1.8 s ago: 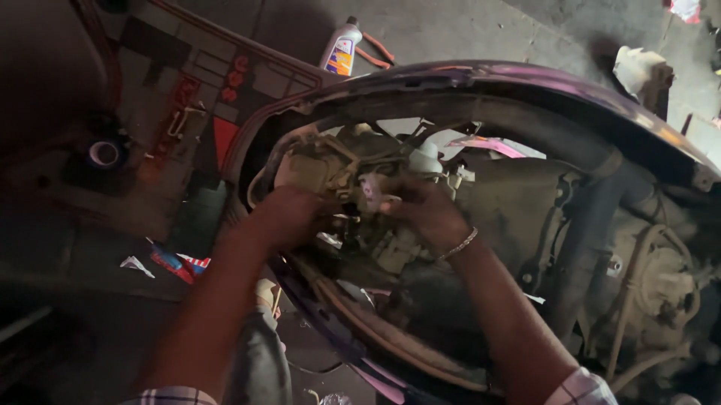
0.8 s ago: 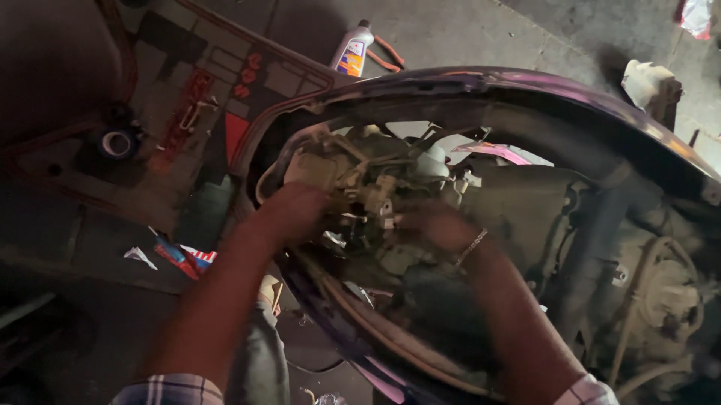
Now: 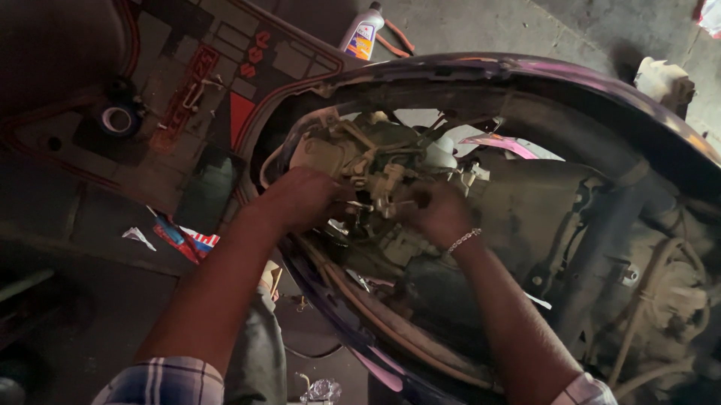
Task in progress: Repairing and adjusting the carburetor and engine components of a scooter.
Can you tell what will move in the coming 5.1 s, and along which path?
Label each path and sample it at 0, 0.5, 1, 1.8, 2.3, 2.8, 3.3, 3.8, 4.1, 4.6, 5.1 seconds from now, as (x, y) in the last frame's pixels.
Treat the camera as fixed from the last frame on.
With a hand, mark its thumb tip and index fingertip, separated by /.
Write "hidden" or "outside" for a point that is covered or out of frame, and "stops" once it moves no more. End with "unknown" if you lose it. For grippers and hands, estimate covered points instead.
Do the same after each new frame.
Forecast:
small silver metal bracket: (386, 207) (382, 196) (389, 202) (381, 198) (375, 195) (372, 197) stops
left hand: (344, 212)/(346, 205) (342, 210)/(349, 202) (344, 211)/(349, 202) (337, 217)/(354, 211) (339, 216)/(359, 207) (337, 217)/(359, 208) (344, 222)/(359, 212) (350, 228)/(358, 217) (347, 225)/(360, 214) (349, 229)/(358, 215) (346, 232)/(360, 214)
right hand: (393, 218)/(403, 210) (397, 199)/(397, 191) (393, 213)/(392, 204) (396, 224)/(392, 186) (391, 222)/(379, 179) (388, 223)/(378, 187) (392, 219)/(389, 190) (390, 227)/(385, 209) (389, 225)/(384, 208) (387, 228)/(379, 203) (374, 226)/(381, 194)

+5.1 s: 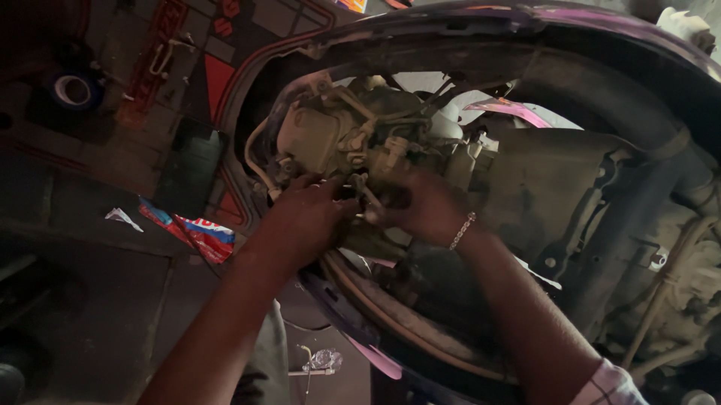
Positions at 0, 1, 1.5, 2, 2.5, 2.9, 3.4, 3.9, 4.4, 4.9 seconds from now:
small silver metal bracket: (365, 192) (371, 186) (363, 183) (359, 182) (363, 182) (364, 184) (366, 185) (368, 186) (372, 208) (382, 206)
left hand: (339, 230)/(355, 209) (337, 210)/(338, 177) (330, 198)/(334, 182) (329, 196)/(337, 177) (332, 196)/(339, 175) (331, 194)/(336, 183) (331, 196)/(338, 179) (339, 212)/(334, 172) (356, 195)/(349, 187) (374, 194)/(355, 173)
right hand: (371, 223)/(377, 184) (373, 190)/(383, 196) (367, 193)/(379, 187) (365, 190)/(375, 180) (365, 191)/(374, 180) (370, 191)/(377, 178) (369, 195)/(373, 181) (372, 191)/(380, 184) (381, 219)/(394, 188) (387, 222)/(400, 211)

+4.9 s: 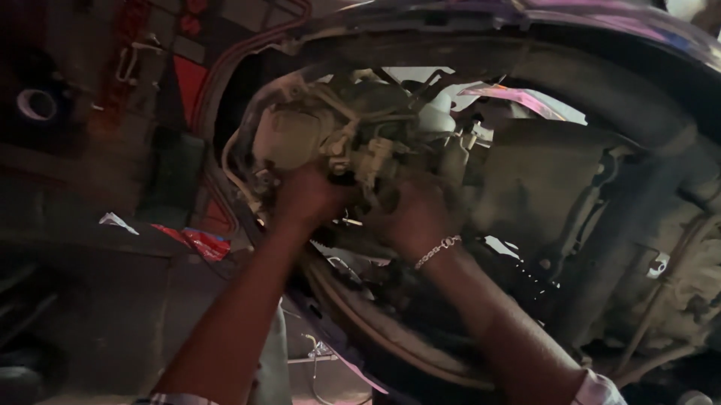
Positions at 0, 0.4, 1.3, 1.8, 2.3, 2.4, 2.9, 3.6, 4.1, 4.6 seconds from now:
small silver metal bracket: (371, 199) (369, 199) (361, 191) (363, 186) (358, 191) (356, 189) (354, 189) (349, 188) (352, 189) (356, 186)
left hand: (362, 187)/(342, 165) (359, 205)/(345, 183) (350, 204)/(341, 178) (337, 199)/(339, 185) (332, 202)/(340, 190) (332, 202)/(339, 190) (332, 199)/(321, 163) (346, 191)/(322, 160) (329, 189)/(324, 165) (337, 217)/(351, 192)
right hand: (376, 216)/(389, 204) (367, 216)/(386, 200) (369, 205)/(379, 194) (373, 206)/(385, 189) (364, 199)/(373, 190) (362, 200)/(368, 190) (358, 200)/(364, 187) (354, 198)/(357, 185) (356, 196)/(359, 184) (363, 197)/(365, 185)

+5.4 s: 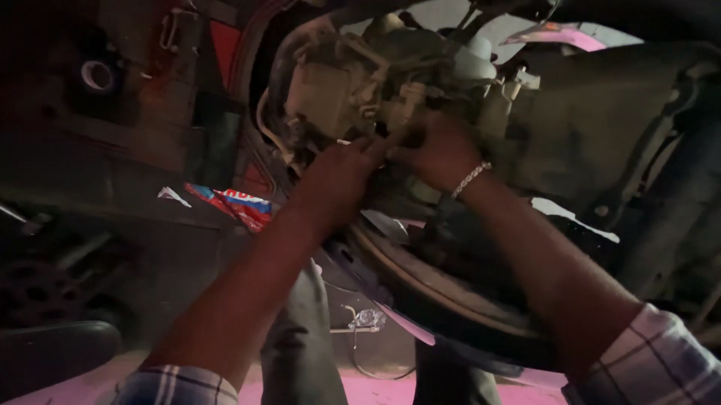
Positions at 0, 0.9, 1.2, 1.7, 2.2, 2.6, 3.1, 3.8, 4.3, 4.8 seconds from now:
small silver metal bracket: (386, 145) (367, 138) (368, 140) (368, 145) (368, 149) (369, 150) (377, 149) (389, 143) (378, 156) (374, 150)
left hand: (366, 177)/(388, 146) (376, 176)/(372, 159) (357, 170)/(362, 144) (370, 186)/(389, 160) (371, 182)/(385, 160) (374, 179)/(377, 149) (365, 174)/(368, 148) (354, 150)/(349, 149) (370, 148)/(350, 132) (370, 154)/(354, 115)
right hand: (392, 156)/(394, 146) (370, 140)/(389, 140) (378, 134)/(386, 114) (377, 143)/(385, 128) (377, 148)/(388, 131) (382, 149)/(398, 133) (393, 161)/(401, 124) (403, 162)/(417, 140) (387, 170)/(396, 149) (400, 164)/(395, 140)

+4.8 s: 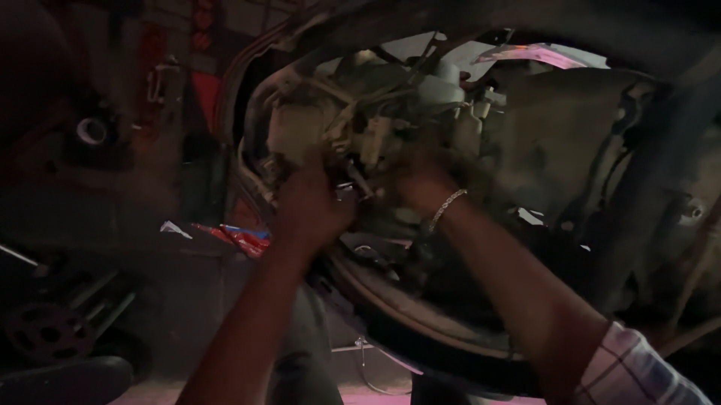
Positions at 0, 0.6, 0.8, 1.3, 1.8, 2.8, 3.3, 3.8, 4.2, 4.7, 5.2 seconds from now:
small silver metal bracket: (358, 180) (361, 187) (365, 188) (355, 191) (359, 191) (357, 183) (356, 179) (353, 184) (343, 193) (338, 189) (368, 175)
left hand: (349, 189)/(332, 156) (358, 199)/(351, 169) (355, 195)/(351, 158) (361, 197)/(362, 160) (361, 199)/(364, 163) (393, 167)/(401, 146) (347, 196)/(352, 166) (361, 191)/(367, 150) (339, 191)/(342, 160) (337, 187)/(335, 167) (345, 191)/(341, 163)
right hand: (383, 190)/(377, 168) (368, 191)/(358, 201) (375, 177)/(363, 185) (374, 195)/(365, 196) (379, 210)/(378, 202) (378, 188)/(369, 193) (377, 184)/(371, 188) (371, 192)/(358, 189) (358, 196)/(352, 203) (349, 182)/(341, 197) (384, 174)/(375, 176)

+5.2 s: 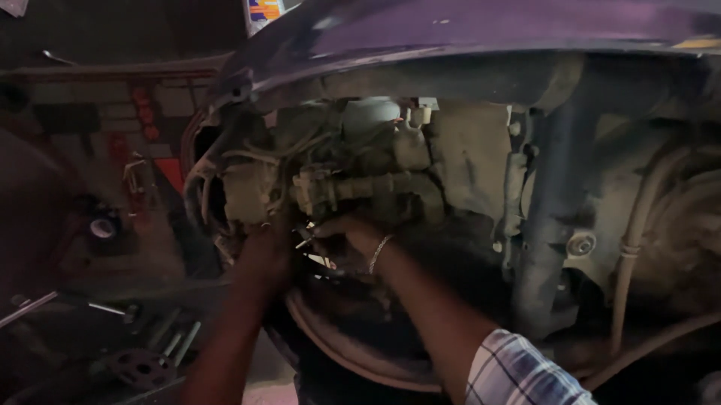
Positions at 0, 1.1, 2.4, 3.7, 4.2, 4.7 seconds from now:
small silver metal bracket: (306, 234) (312, 229) (328, 216) hidden hidden hidden
left hand: (296, 246)/(287, 223) (302, 253)/(295, 214) (295, 252)/(286, 214) (309, 256)/(307, 224) stops
right hand: (320, 230)/(315, 232) (317, 218)/(311, 226) (336, 209)/(331, 216) (333, 206)/(325, 216) (326, 210)/(318, 219) (333, 209)/(328, 217)

